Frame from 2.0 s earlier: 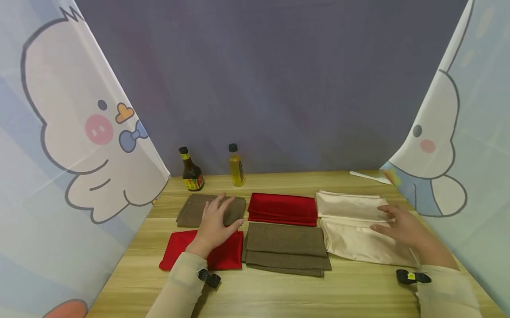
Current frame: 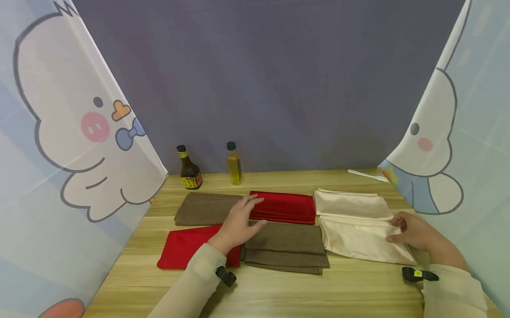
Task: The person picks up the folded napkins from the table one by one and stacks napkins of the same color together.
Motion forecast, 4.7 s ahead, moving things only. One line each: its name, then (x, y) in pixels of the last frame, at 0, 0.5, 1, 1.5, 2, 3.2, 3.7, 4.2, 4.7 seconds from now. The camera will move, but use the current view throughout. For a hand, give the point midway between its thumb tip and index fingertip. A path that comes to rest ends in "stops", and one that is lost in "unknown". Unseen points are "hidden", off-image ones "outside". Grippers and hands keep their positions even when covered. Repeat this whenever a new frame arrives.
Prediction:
cream satin napkin: (363, 239) (364, 240) (364, 240) (364, 240) (363, 238) (360, 221) (360, 220) (360, 217) (356, 215)
left hand: (264, 213) (290, 216) (306, 217) (316, 218) (323, 222) (329, 218) (326, 221) (328, 209) (326, 205)
right hand: (396, 235) (396, 236) (395, 237) (393, 239) (392, 237) (399, 213) (396, 209) (396, 203) (394, 200)

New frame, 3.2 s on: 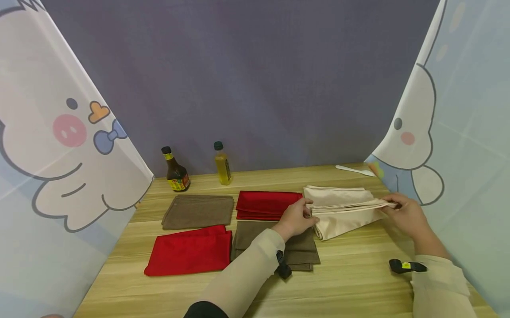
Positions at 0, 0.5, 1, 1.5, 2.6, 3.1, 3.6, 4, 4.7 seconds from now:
cream satin napkin: (349, 217) (349, 216) (349, 213) (346, 211) (340, 201) (338, 198) (340, 198) stops
left hand: (319, 215) (316, 218) (317, 206) (316, 203) (312, 203) (309, 201) (312, 204) (312, 205) (314, 208)
right hand: (385, 207) (383, 203) (383, 198) (381, 194) (374, 190) (369, 187) (372, 188) (373, 190) (375, 194)

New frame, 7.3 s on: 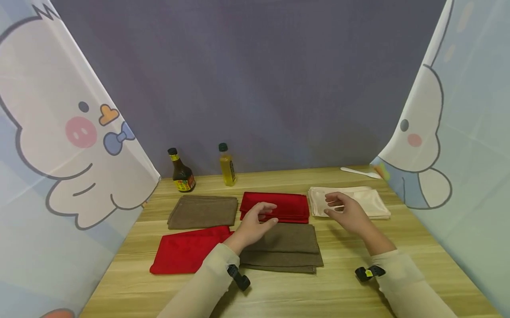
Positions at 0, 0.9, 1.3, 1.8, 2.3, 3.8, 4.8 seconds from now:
brown folded napkin: (279, 246) (279, 246) (279, 246) (277, 246) (279, 249) (281, 254) (281, 236)
left hand: (277, 217) (241, 225) (239, 228) (242, 234) (244, 236) (247, 244) (246, 223)
right hand: (328, 206) (315, 220) (313, 224) (310, 231) (311, 236) (315, 242) (310, 221)

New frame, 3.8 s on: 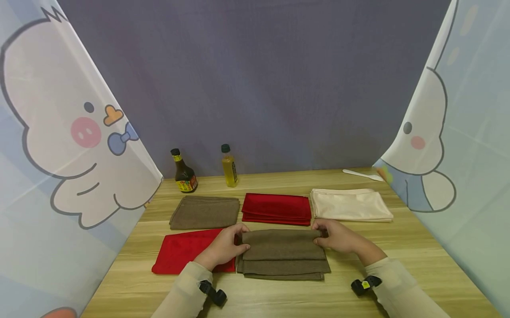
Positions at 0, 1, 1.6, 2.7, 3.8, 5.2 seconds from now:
brown folded napkin: (283, 254) (283, 235) (282, 231) (278, 227) (271, 219) (238, 205)
left hand: (248, 245) (247, 224) (247, 225) (244, 223) (239, 219) (202, 207)
right hand: (316, 244) (312, 223) (313, 218) (310, 220) (299, 210) (266, 199)

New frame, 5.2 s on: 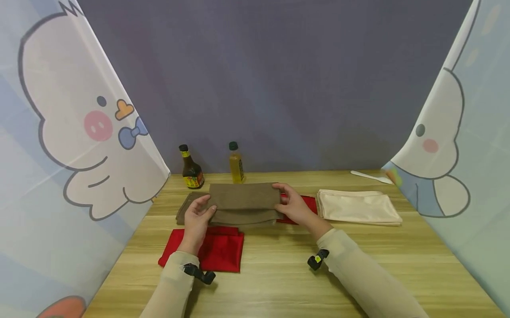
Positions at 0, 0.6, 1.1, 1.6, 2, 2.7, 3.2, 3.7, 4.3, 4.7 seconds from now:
brown folded napkin: (245, 203) (233, 202) (225, 202) (220, 203) (216, 203) (212, 204) (209, 206) stops
left hand: (209, 204) (197, 201) (189, 200) (184, 201) (182, 201) (179, 203) (177, 204) stops
right hand: (273, 198) (260, 196) (251, 197) (244, 198) (240, 197) (235, 197) (231, 201) stops

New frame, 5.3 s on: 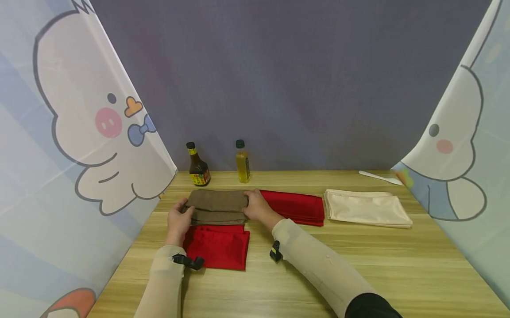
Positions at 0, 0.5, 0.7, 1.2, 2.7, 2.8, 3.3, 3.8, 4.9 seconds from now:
left hand: (185, 205) (185, 206) (184, 206) (184, 206) (186, 205) (188, 206) (188, 217) (181, 221) (181, 231)
right hand: (240, 203) (240, 202) (240, 202) (241, 203) (245, 210) (244, 212) (238, 226) (236, 232) (241, 240)

